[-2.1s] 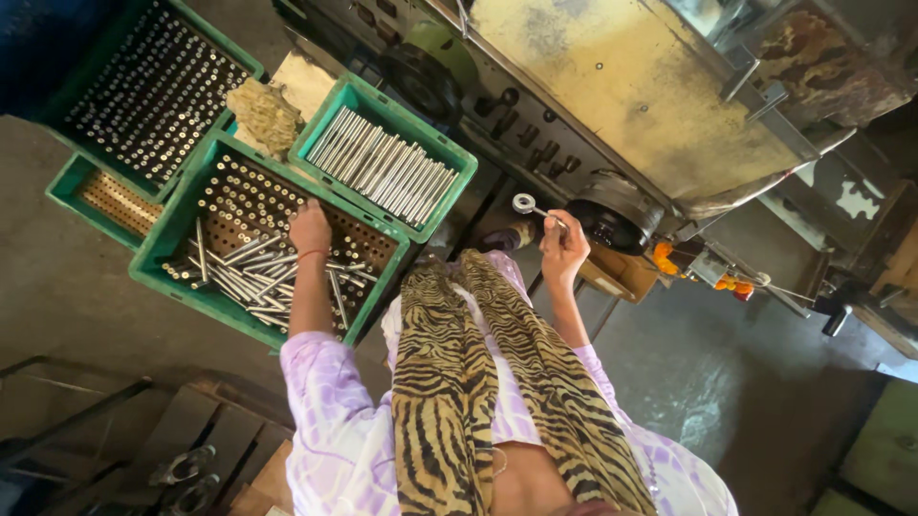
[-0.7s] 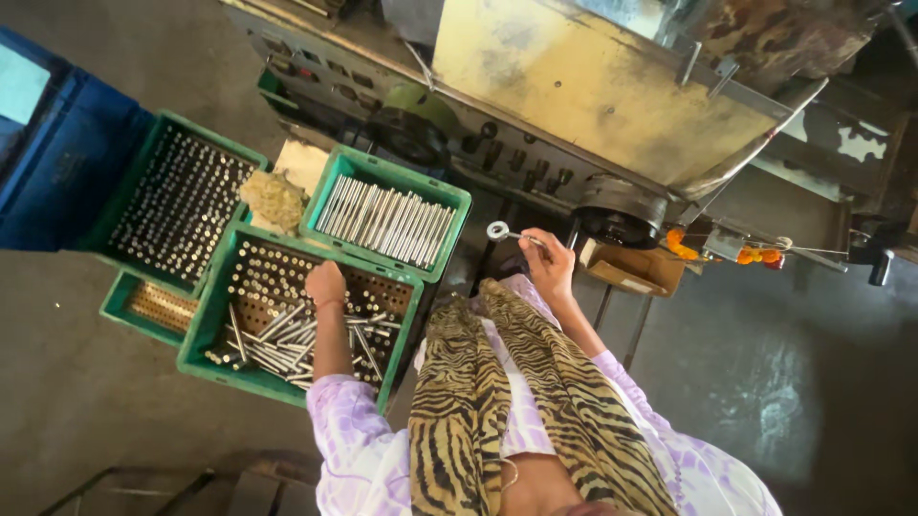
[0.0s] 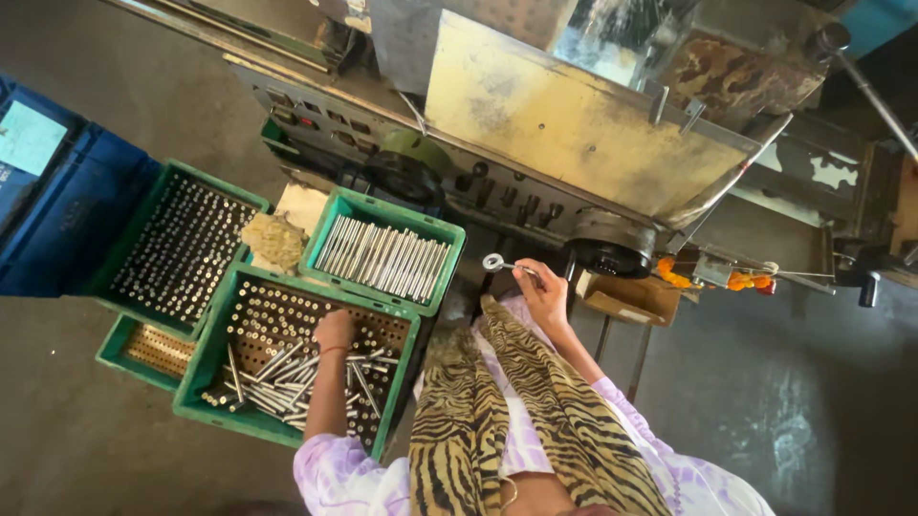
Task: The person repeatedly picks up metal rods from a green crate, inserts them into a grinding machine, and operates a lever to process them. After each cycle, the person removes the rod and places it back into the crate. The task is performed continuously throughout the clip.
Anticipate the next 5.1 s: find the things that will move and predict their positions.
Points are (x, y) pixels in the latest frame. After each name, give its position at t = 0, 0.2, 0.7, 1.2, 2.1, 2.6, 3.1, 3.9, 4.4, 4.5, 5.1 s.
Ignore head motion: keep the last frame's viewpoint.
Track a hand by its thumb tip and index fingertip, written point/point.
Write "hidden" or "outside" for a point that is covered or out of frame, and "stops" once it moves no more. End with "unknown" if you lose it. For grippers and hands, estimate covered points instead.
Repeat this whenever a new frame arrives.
ring-shaped metal driving dog: (493, 262) (494, 265) (498, 268) (491, 260) (511, 276) (507, 237) (534, 247) (543, 239) (542, 217) (540, 195) outside
steel rod: hidden hidden hidden (326, 294) (509, 280) (503, 241) (530, 252) (530, 274) (530, 242) (518, 239) (609, 30)
steel tailstock lever: (878, 106) (878, 106) (878, 106) (878, 106) (878, 106) (878, 106) (878, 106) (878, 106) (878, 106) (878, 106) (885, 82)
small metal tightening key: (525, 271) (524, 272) (528, 274) (523, 266) (533, 256) (540, 249) (564, 263) (578, 261) (567, 243) (574, 210) hidden
left hand: (345, 303)/(345, 310) (348, 304)/(351, 315) (341, 309)/(338, 316) (309, 295)/(302, 285) (519, 290)/(513, 267) (533, 241)/(525, 238) (561, 252)/(552, 246) (569, 244)/(557, 242) (558, 223)/(553, 222) (551, 201)/(547, 200) outside
right hand: (517, 272)/(521, 264) (516, 272)/(519, 265) (521, 278)/(524, 271) (517, 266)/(518, 260) (529, 256)/(525, 279) (540, 252)/(547, 247) (563, 264)/(567, 260) (590, 281)/(591, 279) (578, 255)/(574, 261) (587, 215)/(582, 222) outside

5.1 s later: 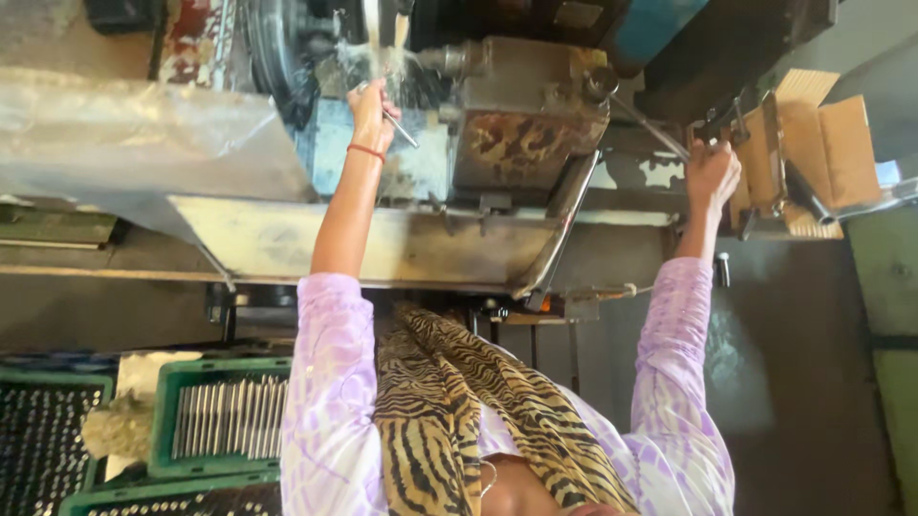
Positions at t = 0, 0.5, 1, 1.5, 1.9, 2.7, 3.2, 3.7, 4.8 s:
ring-shaped metal driving dog: (360, 90) (362, 65) (374, 60) (365, 45) (340, 53) (335, 41) hidden hidden hidden
ring-shaped metal driving dog: hidden (341, 49) (353, 51) (351, 46) (325, 60) (336, 60) (293, 284) (245, 382) (217, 394)
steel rod: (392, 122) (392, 99) (400, 96) (402, 60) (377, 61) (373, 46) hidden hidden hidden
steel rod: (387, 56) (375, 57) (384, 75) (389, 65) (363, 68) (369, 102) (297, 286) (249, 380) (252, 395)
steel tailstock lever: (653, 128) (653, 133) (654, 132) (654, 132) (654, 131) (667, 139) stops
left hand: (386, 57)/(378, 69) (379, 41)/(360, 34) (388, 33)/(372, 34) (392, 30)/(365, 26) (363, 33)/(331, 34) (359, 55)/(362, 66) (315, 271)/(301, 285) (257, 352)/(265, 383) (220, 365)/(229, 384)
right hand: (692, 122)/(707, 132) (705, 133)/(700, 166) (714, 134)/(705, 164) (716, 135)/(707, 164) (712, 138)/(705, 163) (606, 307)/(586, 311) (543, 289)/(534, 288) (277, 359)/(279, 366) (565, 306)/(562, 312)

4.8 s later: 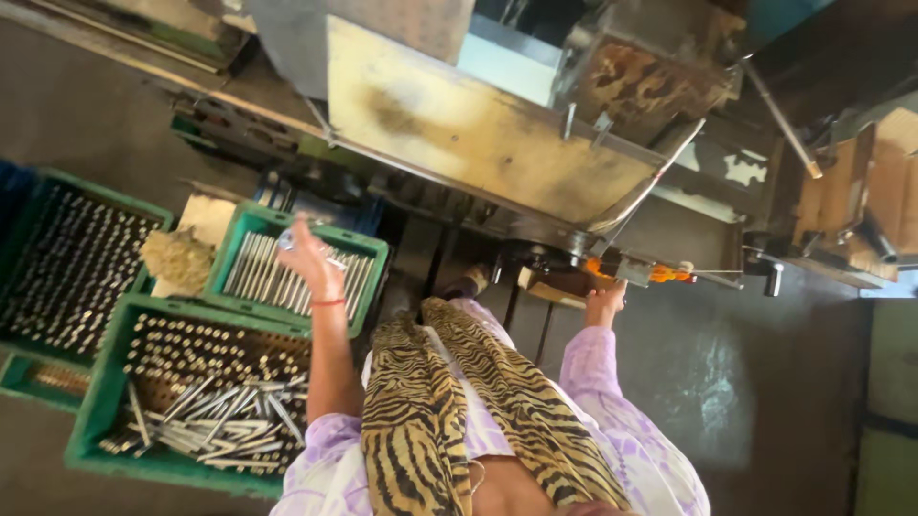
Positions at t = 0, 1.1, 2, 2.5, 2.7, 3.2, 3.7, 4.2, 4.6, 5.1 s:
ring-shaped metal driving dog: (288, 239) (342, 230) (361, 230) (445, 255) (443, 262) (420, 272) (401, 249) (414, 270) (419, 261) (435, 265)
steel rod: (316, 254) (343, 232) (320, 269) (283, 263) stops
steel rod: hidden hidden hidden hidden hidden (296, 338) (400, 292) (409, 282) (416, 268) (433, 274)
small metal tightening key: hidden (374, 228) (400, 230) (476, 263) (474, 269) (453, 276) (432, 259) (447, 261) (460, 276) (474, 281)
left hand: (298, 213)/(302, 234) (359, 201)/(355, 229) (343, 260)/(340, 253) (279, 331)/(280, 335) (285, 330)/(290, 336) (280, 326)/(281, 328) (414, 262)/(405, 238) (437, 285)/(425, 270) (448, 267)/(437, 260) (463, 273)/(454, 267)
right hand: (622, 263)/(617, 268) (378, 216)/(369, 233) (388, 234)/(393, 225) (465, 262)/(471, 255) (462, 270)/(468, 262) (442, 280)/(447, 270) (434, 261)/(435, 250) (468, 251)/(451, 274) (454, 278)/(462, 268) (468, 285)/(473, 277)

